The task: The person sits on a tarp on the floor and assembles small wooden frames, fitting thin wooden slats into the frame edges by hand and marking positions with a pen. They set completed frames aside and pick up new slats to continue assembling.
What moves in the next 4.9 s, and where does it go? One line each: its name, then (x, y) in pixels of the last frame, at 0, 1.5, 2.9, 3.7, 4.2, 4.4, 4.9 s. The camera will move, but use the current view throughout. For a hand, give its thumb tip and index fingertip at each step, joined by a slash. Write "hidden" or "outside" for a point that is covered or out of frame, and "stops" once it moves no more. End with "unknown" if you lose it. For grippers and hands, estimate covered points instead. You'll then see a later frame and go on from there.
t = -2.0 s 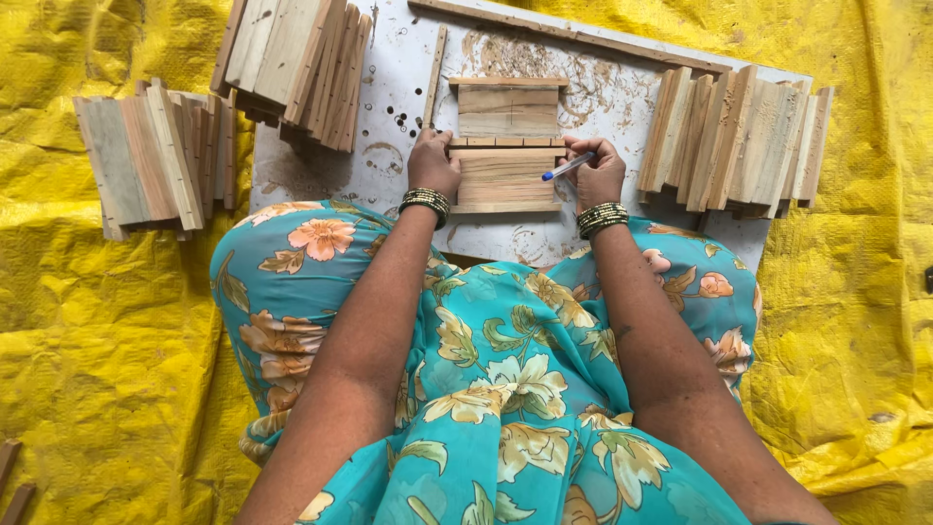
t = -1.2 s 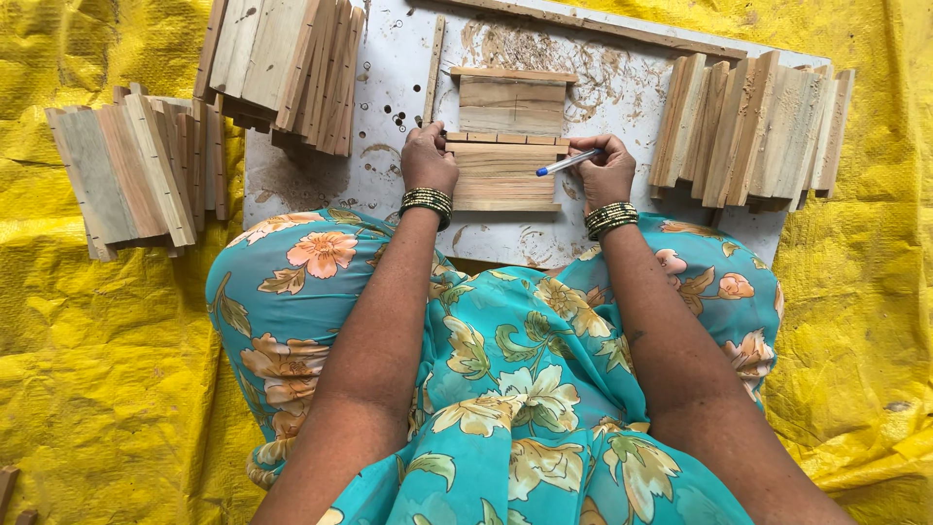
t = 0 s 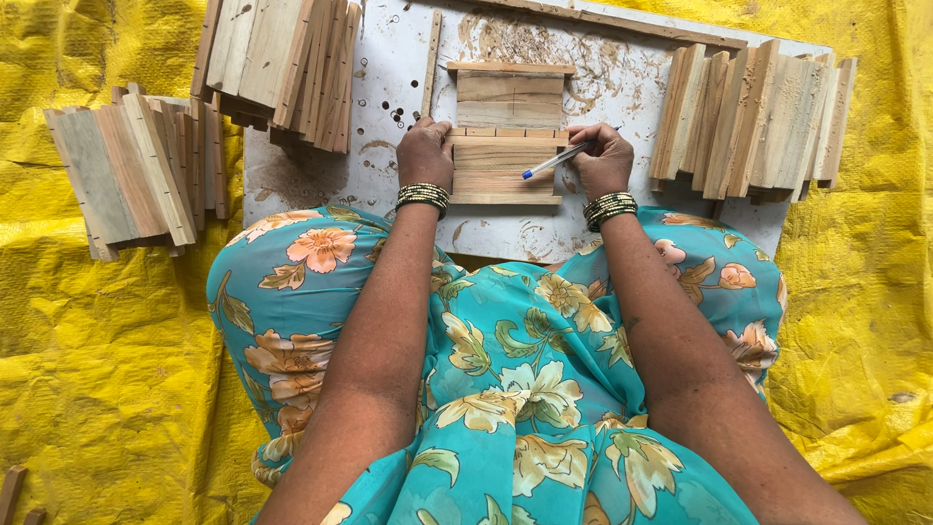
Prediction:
blue and white ballpoint pen: (555, 160) (618, 161) (615, 166) stops
left hand: (449, 141)/(448, 124) (554, 221)/(556, 156) (549, 199)/(562, 168) stops

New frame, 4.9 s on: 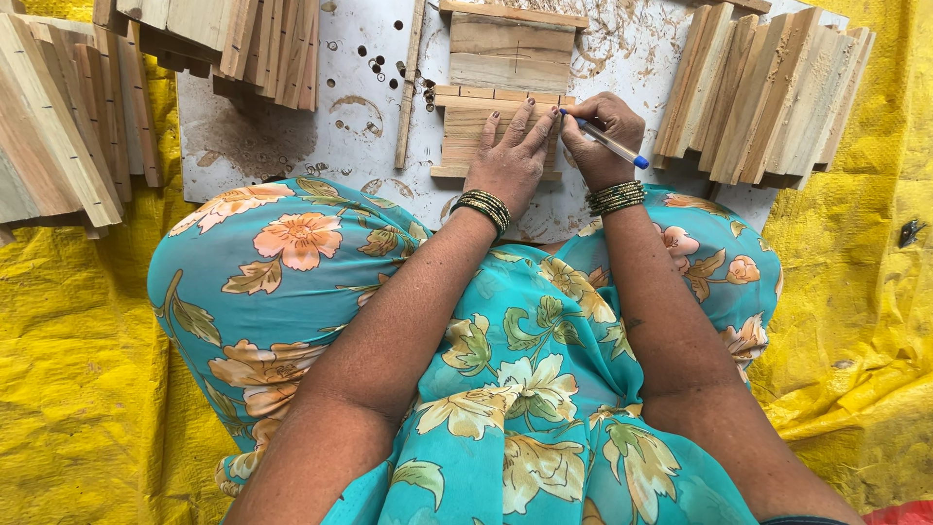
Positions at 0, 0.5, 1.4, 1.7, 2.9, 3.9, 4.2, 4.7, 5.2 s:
blue and white ballpoint pen: (604, 139) (603, 139) (591, 128) (586, 135) (574, 143) (571, 146) (573, 145) (569, 144) (570, 133)
left hand: (532, 164)/(548, 129) (531, 165)/(546, 131) (521, 121)/(528, 93) (524, 125)/(529, 96) (516, 135)/(523, 99) (515, 136)/(522, 102) (515, 136)/(521, 100) (513, 136)/(520, 101) (479, 117)/(477, 96)
right hand: (566, 115)/(570, 114) (565, 116)/(571, 116) (554, 99)/(557, 96) (550, 107)/(555, 104) (543, 113)/(547, 111) (540, 116)/(545, 113) (538, 113)/(545, 111) (539, 115)/(544, 114) (534, 108)/(536, 96)

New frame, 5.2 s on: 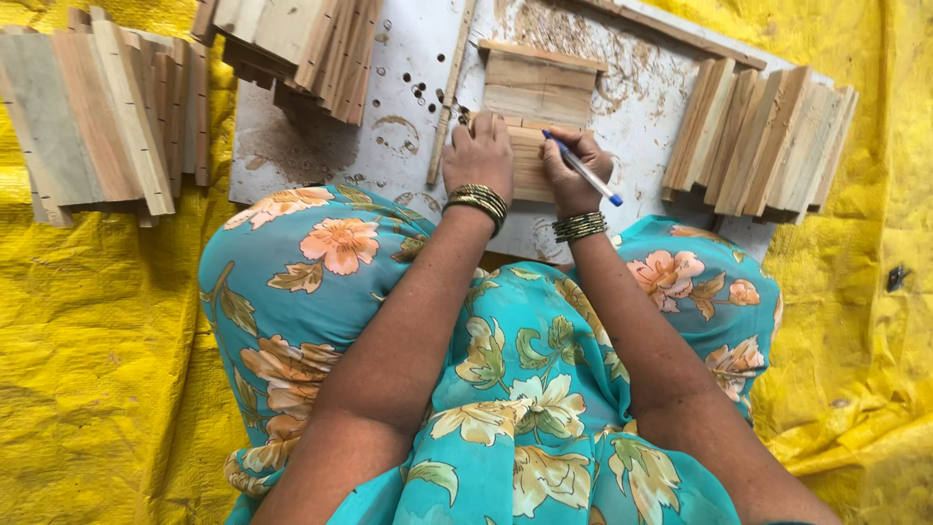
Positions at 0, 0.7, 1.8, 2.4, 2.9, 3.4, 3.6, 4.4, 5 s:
blue and white ballpoint pen: (582, 168) (568, 171) (564, 169) (563, 170) (564, 173) (563, 172) (563, 173) (544, 160) (539, 163)
left hand: (498, 149)/(497, 129) (513, 153)/(514, 142) (510, 158)/(514, 139) (510, 160)/(513, 140) (512, 155)/(513, 140) (508, 159)/(510, 143) (508, 159)/(509, 144) (485, 146)/(485, 136) (486, 150)/(482, 140)
right hand: (549, 143)/(551, 133) (531, 142)/(537, 137) (528, 141)/(535, 136) (526, 141)/(535, 138) (524, 143)/(533, 143) (523, 140)/(533, 137) (529, 142)/(535, 140) (507, 130)/(512, 125) (502, 134)/(510, 131)

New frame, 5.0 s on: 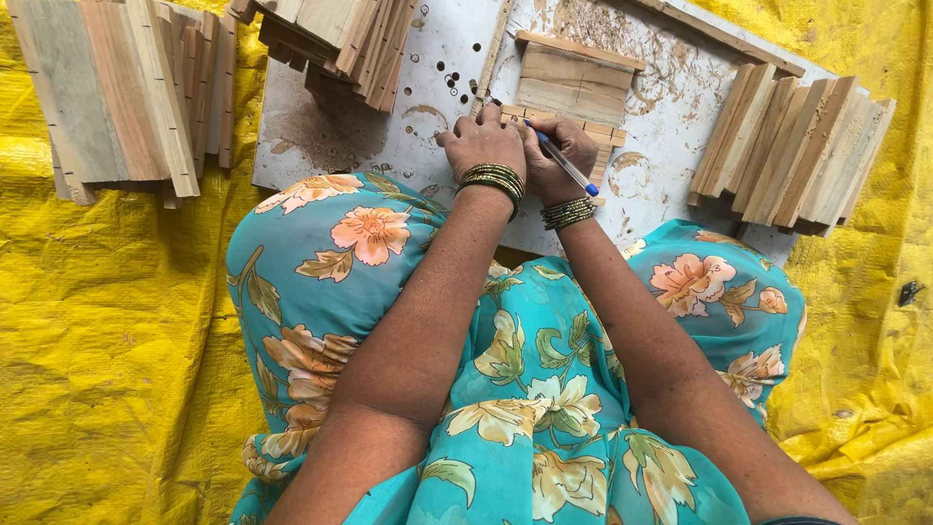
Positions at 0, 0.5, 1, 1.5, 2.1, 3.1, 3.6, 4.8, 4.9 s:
left hand: (509, 143)/(504, 133) (506, 142)/(505, 128) (507, 142)/(506, 127) (509, 139)/(503, 132) (499, 115)/(501, 118) (514, 121)/(510, 118) stops
right hand: (525, 127)/(533, 124) (521, 127)/(530, 127) (521, 125)/(531, 124) (534, 131)/(537, 124) (559, 110)/(559, 100) (533, 129)/(538, 122) (528, 128)/(537, 124) stops

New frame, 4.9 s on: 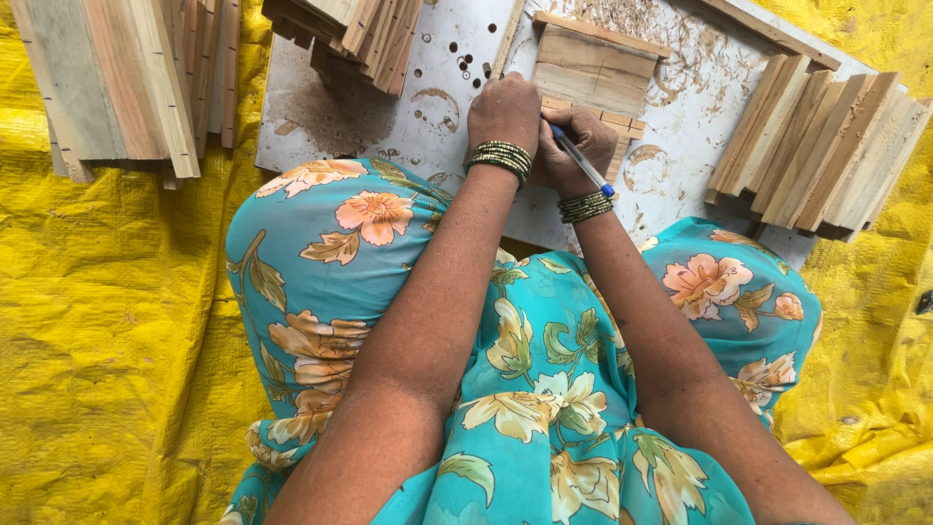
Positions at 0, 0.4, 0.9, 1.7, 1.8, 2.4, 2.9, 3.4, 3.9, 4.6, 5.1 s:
blue and white ballpoint pen: (580, 157) (580, 157) (576, 157) (599, 176) (592, 177) (604, 168) (598, 164) (666, 159) (653, 151) (642, 146) (642, 147)
small wooden panel with edge slats: (564, 149) (566, 150) (562, 148) (537, 129) (530, 140) (521, 147) (506, 132) (532, 131) (535, 142) (534, 129) (533, 128)
left hand: (526, 105)/(525, 106) (526, 101)/(525, 103) (523, 99)/(523, 104) (466, 121)/(457, 121) (467, 120)/(455, 118) (496, 113)/(453, 109) (548, 162)/(457, 96) (510, 170)/(559, 91) (521, 158)/(544, 69) (492, 100)/(489, 72) (487, 105)/(484, 74)
right hand: (537, 118)/(545, 114) (538, 117)/(545, 114) (538, 118)/(545, 114) (591, 150)/(588, 146) (582, 153)/(572, 157) (590, 134)/(578, 136) (559, 150)/(542, 155) (660, 110)/(644, 102) (645, 112)/(633, 105) (634, 105)/(627, 92) (628, 110)/(624, 96)

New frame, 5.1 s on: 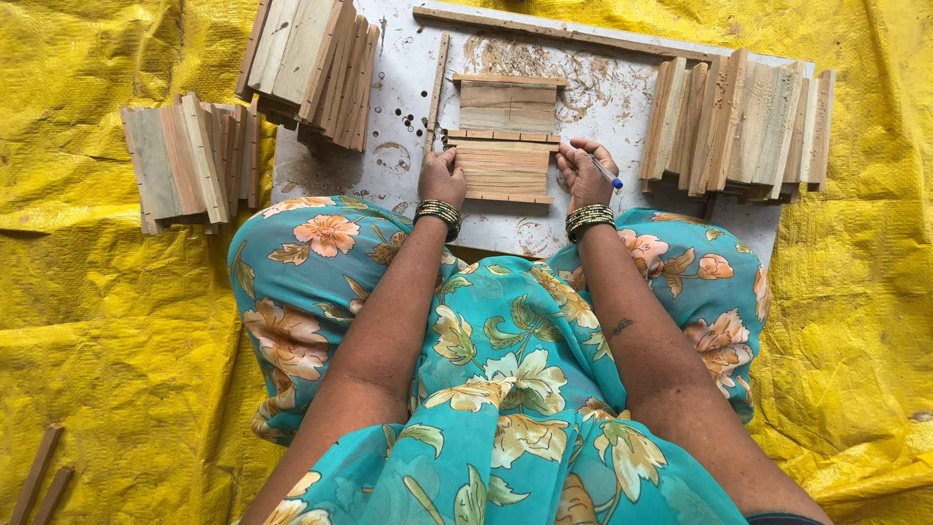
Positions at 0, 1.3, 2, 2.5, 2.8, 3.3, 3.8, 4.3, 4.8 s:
blue and white ballpoint pen: (601, 168) (604, 167) (607, 167) (618, 177) (613, 178) (611, 183) stops
small wooden panel with edge slats: (503, 171) (506, 177) (508, 177) (506, 181) (516, 187) stops
left hand: (462, 160)/(457, 138) (455, 146)/(460, 130) (455, 151)/(459, 130) (538, 197)/(544, 165) (542, 205)/(551, 173) (550, 204)/(557, 175) stops
right hand: (578, 140)/(574, 130) (576, 138)/(576, 129) (579, 136)/(580, 128) (588, 136)/(576, 134) (577, 158)/(578, 152) (577, 168)/(579, 164) stops

